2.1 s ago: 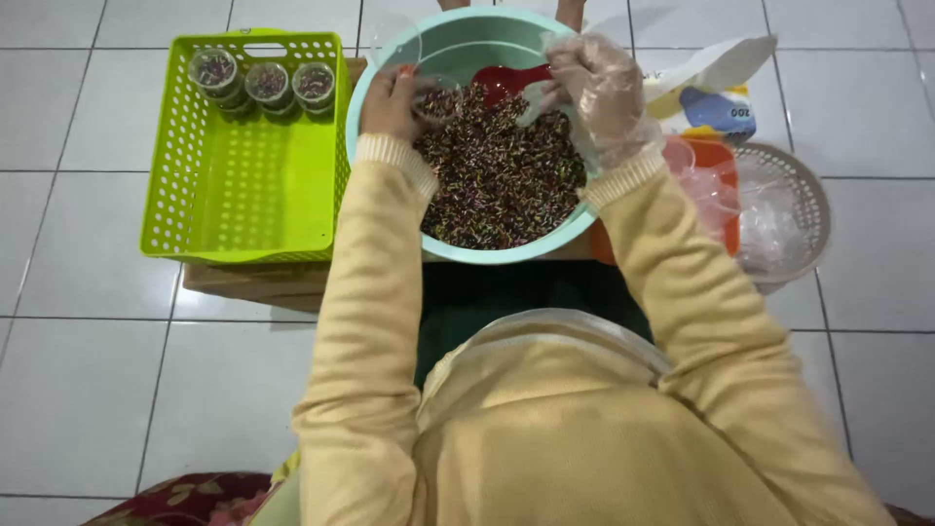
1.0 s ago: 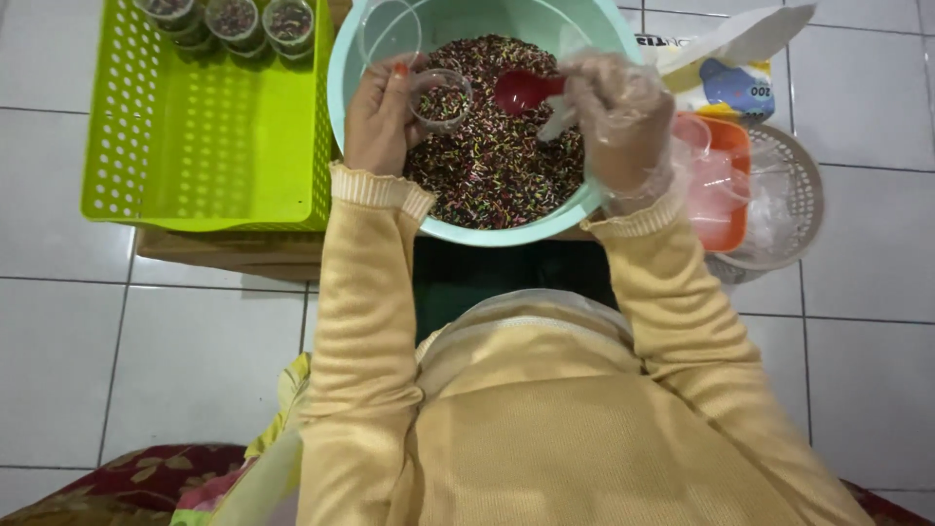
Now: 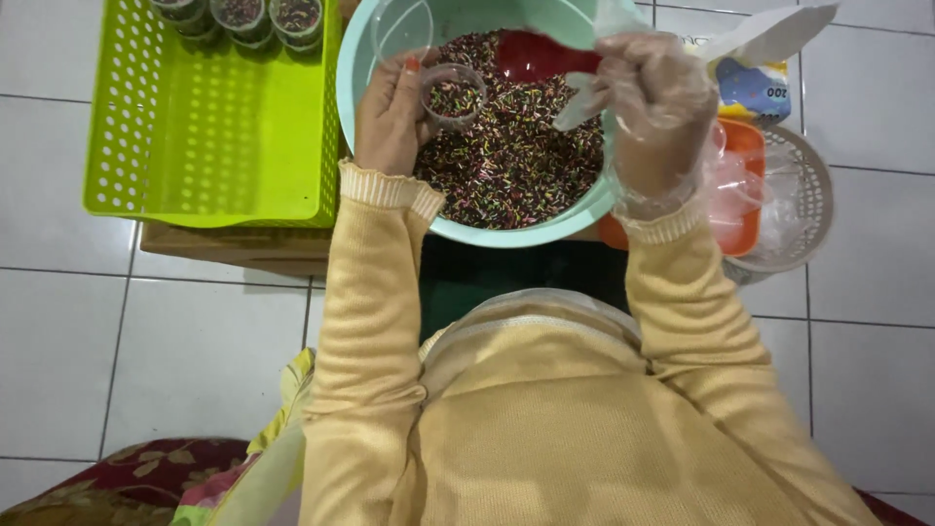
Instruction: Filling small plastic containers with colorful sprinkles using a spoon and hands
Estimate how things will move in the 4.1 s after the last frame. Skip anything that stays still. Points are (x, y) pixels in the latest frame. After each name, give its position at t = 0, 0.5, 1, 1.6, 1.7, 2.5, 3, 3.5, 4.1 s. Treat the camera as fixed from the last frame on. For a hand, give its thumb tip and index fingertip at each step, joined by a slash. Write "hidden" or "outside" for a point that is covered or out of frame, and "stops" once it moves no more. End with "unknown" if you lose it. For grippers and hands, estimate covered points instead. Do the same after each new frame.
red plastic spoon: (549, 58) (534, 99) (518, 53) (530, 92) (539, 77) (528, 104) (548, 46) (524, 94) (508, 19)
small clear lidded plastic cup: (453, 95) (454, 93) (456, 97) (453, 96) (455, 97) (458, 100) (458, 97) (443, 71) (442, 75)
left hand: (418, 65)/(434, 57) (418, 67)/(435, 60) (425, 71)/(439, 60) (419, 69)/(435, 60) (419, 70)/(434, 60) (424, 69)/(440, 61) (427, 70)/(440, 61) (411, 34)/(417, 26) (402, 43)/(418, 34)
right hand: (621, 64)/(609, 78) (588, 67)/(578, 75) (595, 87)/(643, 64) (610, 62)/(598, 87) (606, 54)/(596, 56) (569, 84)/(563, 90) (635, 30)/(622, 37) (575, 41)/(556, 51) (582, 42)/(560, 17)

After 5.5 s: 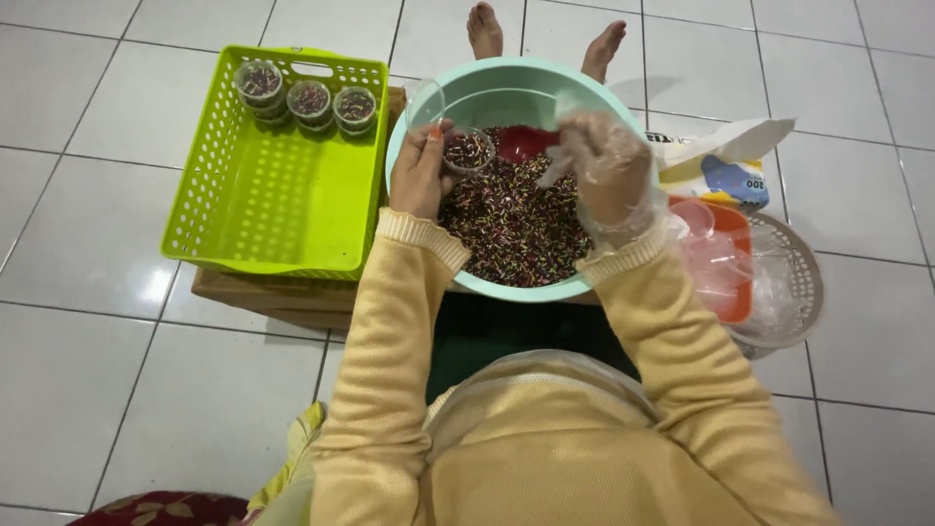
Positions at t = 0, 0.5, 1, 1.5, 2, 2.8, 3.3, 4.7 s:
red plastic spoon: (535, 142) (543, 130) (535, 139) (523, 168) (534, 114) (544, 117) (529, 171) (540, 140)
right hand: (561, 131)/(551, 125) (597, 116)/(587, 112) (570, 120)/(556, 124) (553, 138)/(540, 135) (573, 115)/(572, 109) (601, 105)/(593, 101) (602, 158)/(540, 144) (614, 114)/(595, 111)

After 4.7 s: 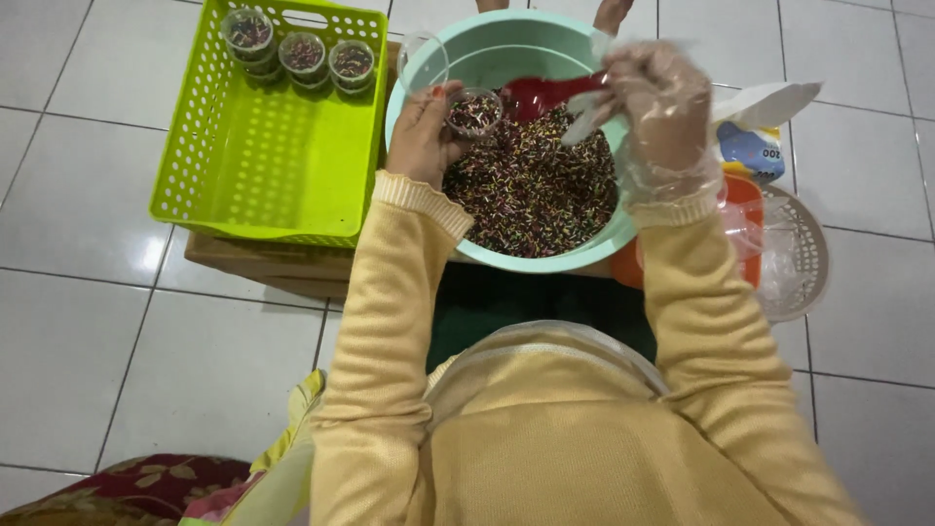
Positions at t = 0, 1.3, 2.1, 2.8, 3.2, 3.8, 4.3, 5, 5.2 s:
red plastic spoon: (552, 94) (533, 80) (535, 161) stops
small clear lidded plastic cup: (475, 114) (480, 123) (493, 127) (525, 138) (532, 114) (505, 77) (509, 78) (497, 78) (500, 89)
left hand: (445, 96)/(459, 89) (454, 94)/(468, 95) (473, 119)/(489, 85) (512, 140)/(516, 102) (511, 116)/(512, 100) (486, 69)/(488, 57) (487, 68)/(489, 54) (507, 70)/(487, 61) (517, 76)/(494, 68)
right hand: (630, 71)/(609, 67) (601, 64)/(593, 81) (591, 146)/(584, 131) (545, 138)/(528, 118) (563, 118)/(547, 92) (527, 101)/(517, 46) (524, 95)/(524, 68) (519, 74)/(526, 79) (527, 104)/(512, 85)

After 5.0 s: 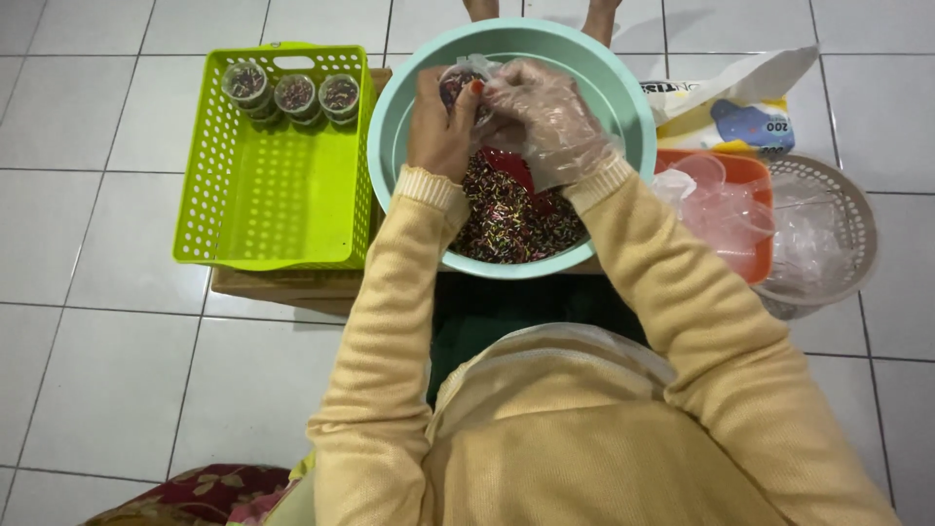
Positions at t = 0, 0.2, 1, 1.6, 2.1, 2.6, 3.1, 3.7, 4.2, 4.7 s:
small clear lidded plastic cup: (465, 95) (473, 104) (470, 109) (465, 104) (462, 93) (457, 94) (311, 75) (288, 85) stops
left hand: (474, 86)/(457, 79) (481, 92)/(464, 85) (471, 95)/(464, 88) (445, 97)/(452, 79) (434, 89)/(464, 99) (437, 95)/(452, 95) (306, 79)/(304, 75) (289, 96)/(288, 99) (294, 100)/(289, 104) (291, 93)/(290, 110)
right hand: (482, 90)/(490, 93) (504, 114)/(488, 97) (496, 117)/(488, 106) (495, 135)/(484, 113) (501, 96)/(472, 92) (517, 102)/(485, 91) (543, 212)/(510, 126) (541, 174)/(508, 168) (542, 182)/(516, 179) (539, 183)/(514, 181)

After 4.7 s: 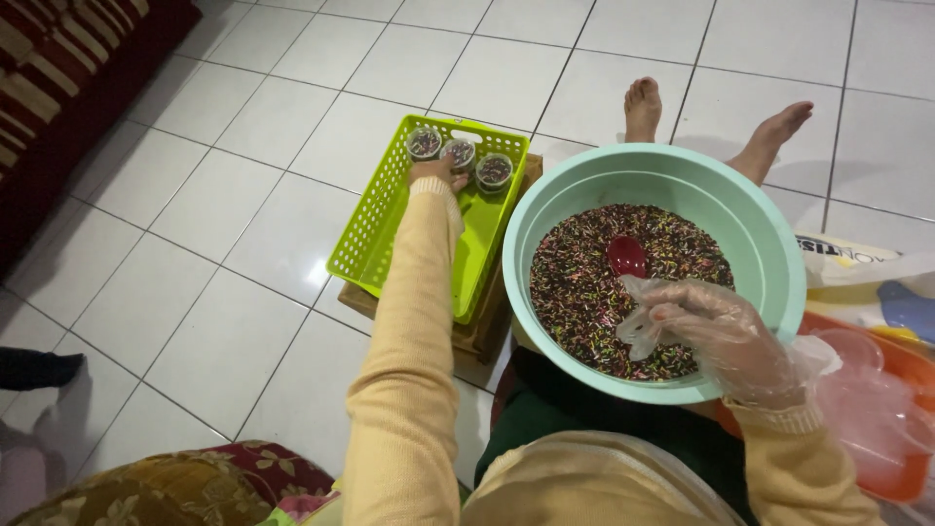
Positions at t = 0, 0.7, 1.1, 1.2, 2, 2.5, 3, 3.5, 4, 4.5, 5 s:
small clear lidded plastic cup: hidden hidden hidden hidden hidden hidden hidden outside (788, 375) (718, 360) (731, 387)
crumpled white tissue: (812, 359) (812, 359) (812, 359) (812, 359) (812, 359) (812, 359) (812, 359) (812, 359) (812, 359) (812, 359) (684, 364)
left hand: (453, 158)/(446, 170) (452, 160)/(438, 170) (452, 164)/(442, 175) (461, 164)/(438, 180) (469, 156)/(467, 154) (607, 280)/(601, 268) (599, 279)/(587, 269) (644, 312)/(650, 298) (790, 374)/(797, 360) (701, 313)/(751, 333) (723, 349)/(778, 363)
right hand: (664, 314)/(639, 303) (668, 321)/(635, 313) (666, 325)/(638, 315) (667, 325)/(638, 316) (671, 325)/(656, 306) outside outside outside (876, 385)/(902, 377) (897, 359)/(877, 378) (749, 368)/(752, 359)

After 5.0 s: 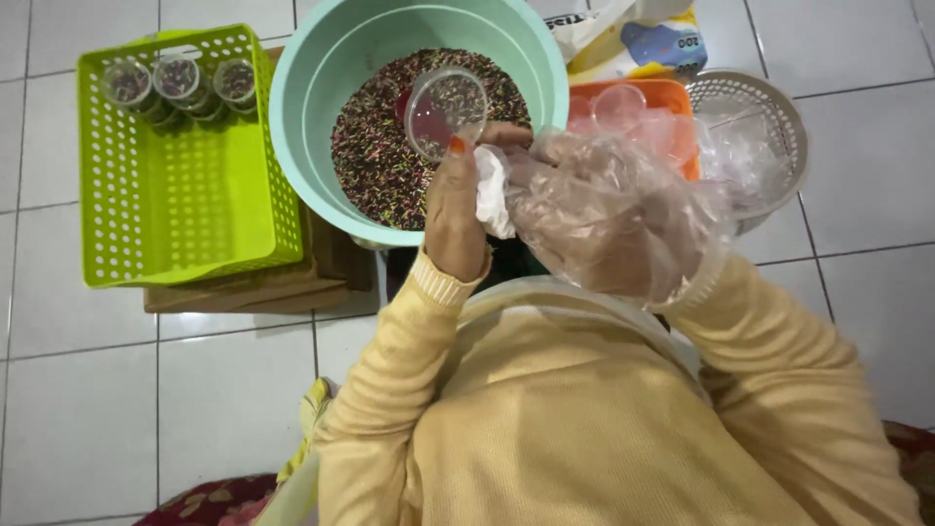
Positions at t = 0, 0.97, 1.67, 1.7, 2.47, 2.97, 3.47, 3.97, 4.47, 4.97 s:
red plastic spoon: (424, 120) (424, 120) (424, 120) (424, 120) (424, 120) (424, 120) (428, 127) (422, 113) (415, 70) (407, 58)
small clear lidded plastic cup: (494, 178) (496, 173) (532, 168) (534, 170) (398, 180) (338, 165) (344, 156) (340, 143) (331, 122) (334, 121)
crumpled white tissue: (494, 190) (494, 159) (530, 146) (531, 145) (580, 167) (571, 170) stops
left hand: (460, 144)/(526, 136) (460, 144)/(521, 129) (510, 151)/(544, 112) (513, 154)/(546, 111) (341, 151)/(370, 127) (287, 120)/(320, 122) (294, 114)/(329, 120) (291, 108)/(318, 105) (289, 98)/(307, 92) (295, 102)/(315, 97)
right hand: (537, 163)/(533, 152) (523, 180)/(500, 157) (563, 158)/(545, 128) (568, 161)/(551, 132) (597, 185)/(607, 178) (629, 142)/(628, 126) (432, 83)/(429, 81) (448, 70)/(449, 90) (426, 41)/(419, 42) (422, 6)/(422, 18)

